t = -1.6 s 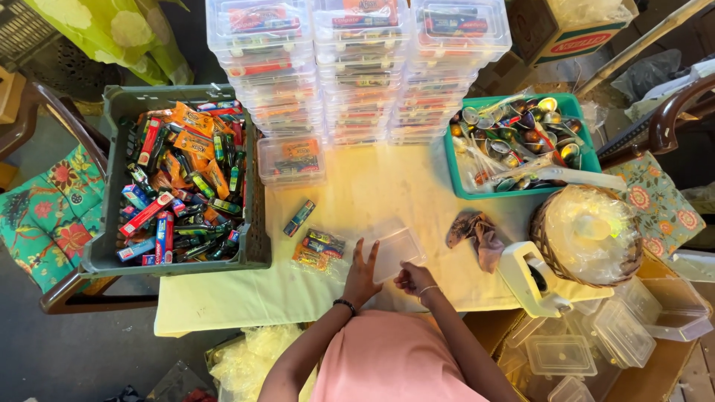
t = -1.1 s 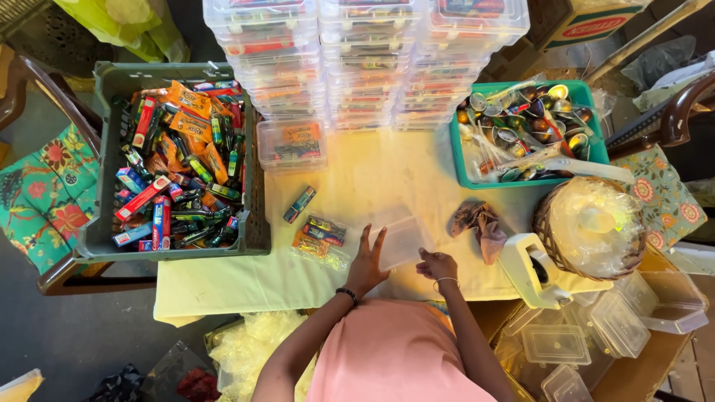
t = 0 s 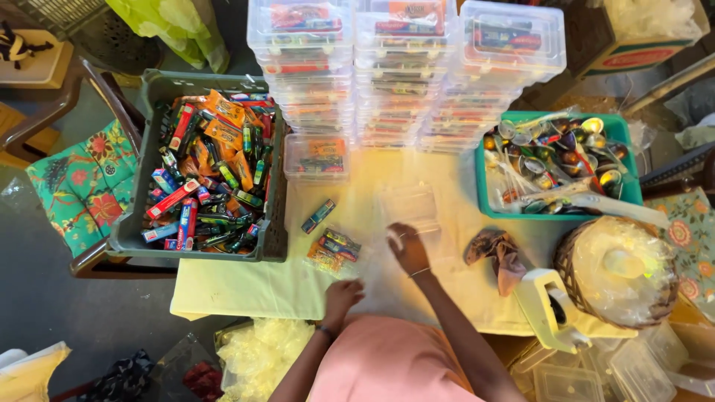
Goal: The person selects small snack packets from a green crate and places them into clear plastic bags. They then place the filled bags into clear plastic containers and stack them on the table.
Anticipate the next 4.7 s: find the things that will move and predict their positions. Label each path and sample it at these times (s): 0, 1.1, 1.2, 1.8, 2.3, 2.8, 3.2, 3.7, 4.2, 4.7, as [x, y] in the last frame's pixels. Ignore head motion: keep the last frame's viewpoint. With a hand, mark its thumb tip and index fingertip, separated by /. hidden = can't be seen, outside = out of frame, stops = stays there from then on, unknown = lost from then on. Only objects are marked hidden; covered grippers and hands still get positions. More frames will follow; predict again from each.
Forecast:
clear bag prefilled with packets: [336, 251] [343, 256] [341, 256] [397, 268] [418, 240] [414, 250] [417, 258] [420, 254] stops
left hand: [360, 282]/[364, 286] [340, 280]/[335, 265] [339, 280]/[335, 264] [371, 261]/[377, 252] [404, 235]/[402, 226] [403, 245]/[403, 240] [399, 257]/[392, 247] [409, 269]/[412, 253] [403, 268]/[409, 251] [402, 269]/[409, 249]
right hand: [388, 239]/[390, 226] [370, 249]/[366, 248] [375, 245]/[371, 247] [439, 240]/[408, 243] [456, 229]/[441, 228] [440, 245]/[438, 243] [440, 248]/[437, 245] [439, 247]/[438, 245] [437, 252]/[438, 245] [443, 248]/[451, 236]

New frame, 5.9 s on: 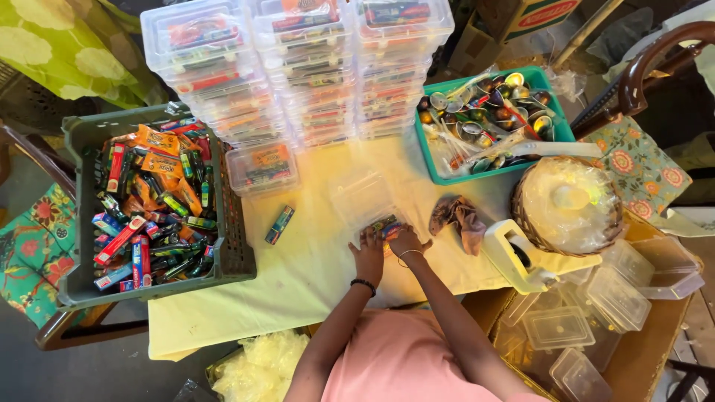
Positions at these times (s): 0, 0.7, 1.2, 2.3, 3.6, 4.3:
clear plastic hinged container: [368, 209] [392, 236] [393, 238] [355, 214] [273, 148] [273, 148]
clear bag prefilled with packets: [383, 230] [388, 240] [387, 239] [355, 214] [273, 148] [273, 148]
left hand: [375, 251]/[377, 230] [355, 229]/[360, 224] [384, 262]/[377, 243] [333, 255]/[309, 241] [237, 205]/[235, 201] [214, 185]/[195, 174]
right hand: [392, 241]/[406, 225] [428, 229]/[430, 211] [416, 252]/[411, 238] [387, 220]/[387, 213] [353, 238]/[360, 216] [354, 238]/[361, 217]

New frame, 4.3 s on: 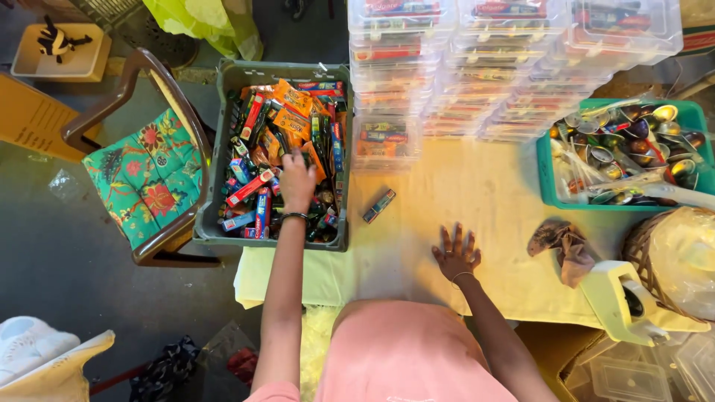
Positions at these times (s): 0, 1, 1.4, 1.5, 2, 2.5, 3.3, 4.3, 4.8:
small orange packet: [314, 163] [421, 230] [398, 209] [398, 202] [408, 202] stops
small dark green bottle: hidden [404, 239] [396, 220] [395, 223] stops
small clear plastic bag: hidden hidden hidden hidden [690, 266] [640, 259] [556, 251] [554, 237] [552, 235]
left hand: [315, 163]/[298, 148] [404, 239]/[419, 222] [394, 220]/[414, 201] [391, 221]/[413, 203] [464, 265]/[469, 260] [544, 276]/[540, 259] [564, 249]/[554, 250] [513, 236]/[514, 242] [520, 234]/[514, 240]
right hand: [433, 247]/[443, 227] [430, 270]/[442, 245] [471, 274]/[473, 259] [528, 265]/[530, 259] [671, 259]/[681, 262] [671, 248]/[676, 252] [571, 249]/[570, 237] [604, 233]/[596, 234] [600, 233]/[592, 234]

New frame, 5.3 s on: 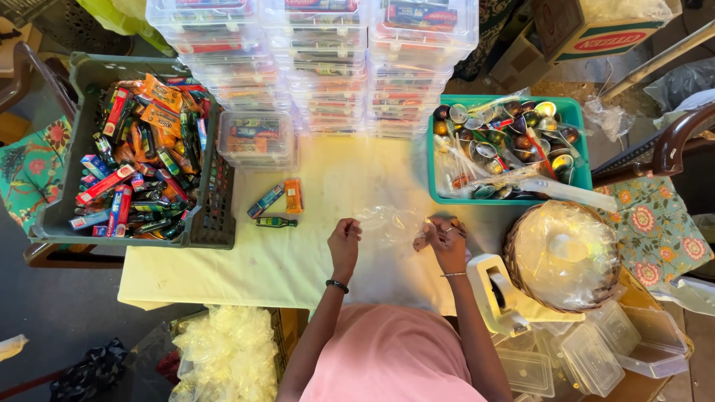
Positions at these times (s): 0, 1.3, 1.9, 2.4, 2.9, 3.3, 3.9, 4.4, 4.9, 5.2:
small orange packet: [293, 195] [293, 195] [293, 195] [293, 195] [293, 195] [293, 195] [293, 195] [309, 195] [410, 233] [409, 249]
small clear plastic bag: [389, 226] [402, 228] [405, 233] [397, 220] [370, 216] [345, 207] [338, 206] [353, 208] stops
left hand: [355, 224]/[359, 224] [372, 237]/[371, 205] [359, 228]/[375, 220] [341, 219]/[363, 209] [326, 236]/[336, 222] [329, 248]/[320, 241] [345, 238]/[346, 226] [365, 253]/[369, 231] [360, 253]/[368, 232] [353, 247]/[357, 239]
right hand: [430, 227]/[430, 221] [436, 217]/[424, 223] [435, 211]/[426, 214] [432, 216]/[422, 223] [395, 203]/[392, 199] [364, 194]/[363, 191] [342, 191]/[341, 188] [302, 206]/[312, 189] [409, 242]/[417, 231] [403, 259]/[417, 252]

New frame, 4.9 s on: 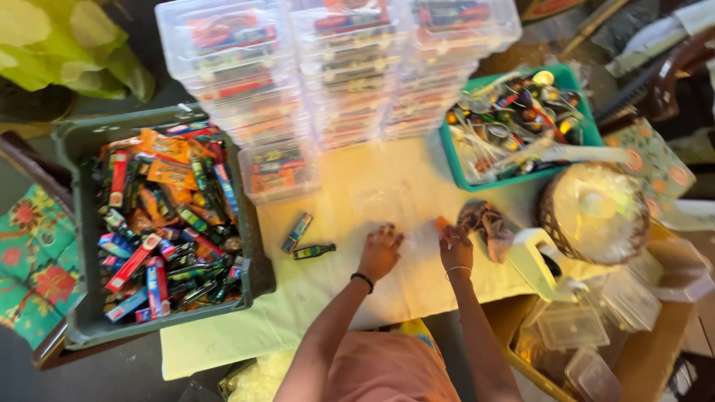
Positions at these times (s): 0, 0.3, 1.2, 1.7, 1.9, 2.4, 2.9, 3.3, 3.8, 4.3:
small orange packet: [442, 227] [444, 242] [412, 258] [381, 226] [373, 218] [371, 216] [371, 216] [371, 216] [365, 212] [363, 213]
small dark green bottle: [314, 251] [314, 251] [314, 251] [314, 251] [314, 251] [327, 246] [408, 268] [408, 252] [396, 220] [381, 209]
left hand: [400, 259]/[401, 236] [391, 254]/[393, 246] [404, 246]/[405, 243] [404, 248]/[407, 247] [401, 251]/[405, 247] [338, 253]/[333, 244] [407, 259]/[402, 263] [396, 262]/[397, 245] [394, 261]/[397, 243] [396, 258]/[401, 237]
right hand: [445, 236]/[450, 223] [442, 254]/[453, 243] [421, 262]/[421, 262] [415, 244]/[404, 247] [418, 238]/[402, 237] [410, 259]/[406, 236] [422, 264]/[415, 262] [422, 265]/[419, 256] [413, 234]/[415, 232] [404, 230]/[405, 227]

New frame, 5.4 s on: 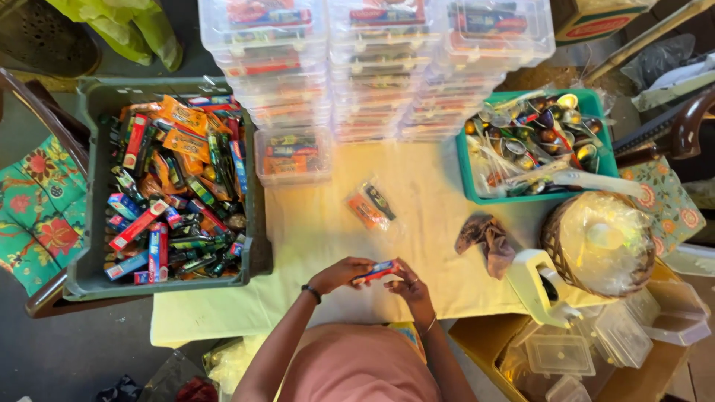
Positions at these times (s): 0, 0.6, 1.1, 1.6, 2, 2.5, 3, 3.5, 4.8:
small blue and red carton: [377, 271] [420, 250] [393, 209] [383, 199] [374, 192] [395, 212] [392, 215] [402, 237] [396, 235]
small orange packet: [366, 211] [369, 215] [363, 214] [362, 216] [356, 213] [368, 218] [366, 222] [374, 239] [363, 236]
small dark green bottle: [379, 201] [382, 205] [374, 203] [371, 203] [367, 201] [384, 216] [381, 219] [388, 235] [381, 231]
small clear plastic bag: [373, 207] [378, 212] [377, 210] [374, 207] [374, 208] [384, 223] [381, 226] [389, 241] [379, 237]
left hand: [370, 265]/[378, 266] [402, 245]/[399, 233] [400, 237]/[402, 232] [407, 234]/[407, 228] [382, 238]/[387, 241] [376, 251]/[374, 251] [377, 244]/[374, 244] [381, 254]/[375, 251] [359, 230]/[364, 239]
right hand: [395, 281]/[399, 258] [423, 265]/[430, 262] [408, 231]/[410, 225] [404, 227]/[405, 215] [416, 211]/[417, 196] [415, 241]/[415, 237] [405, 239]/[406, 238] [409, 241]/[414, 249] [401, 229]/[403, 233]

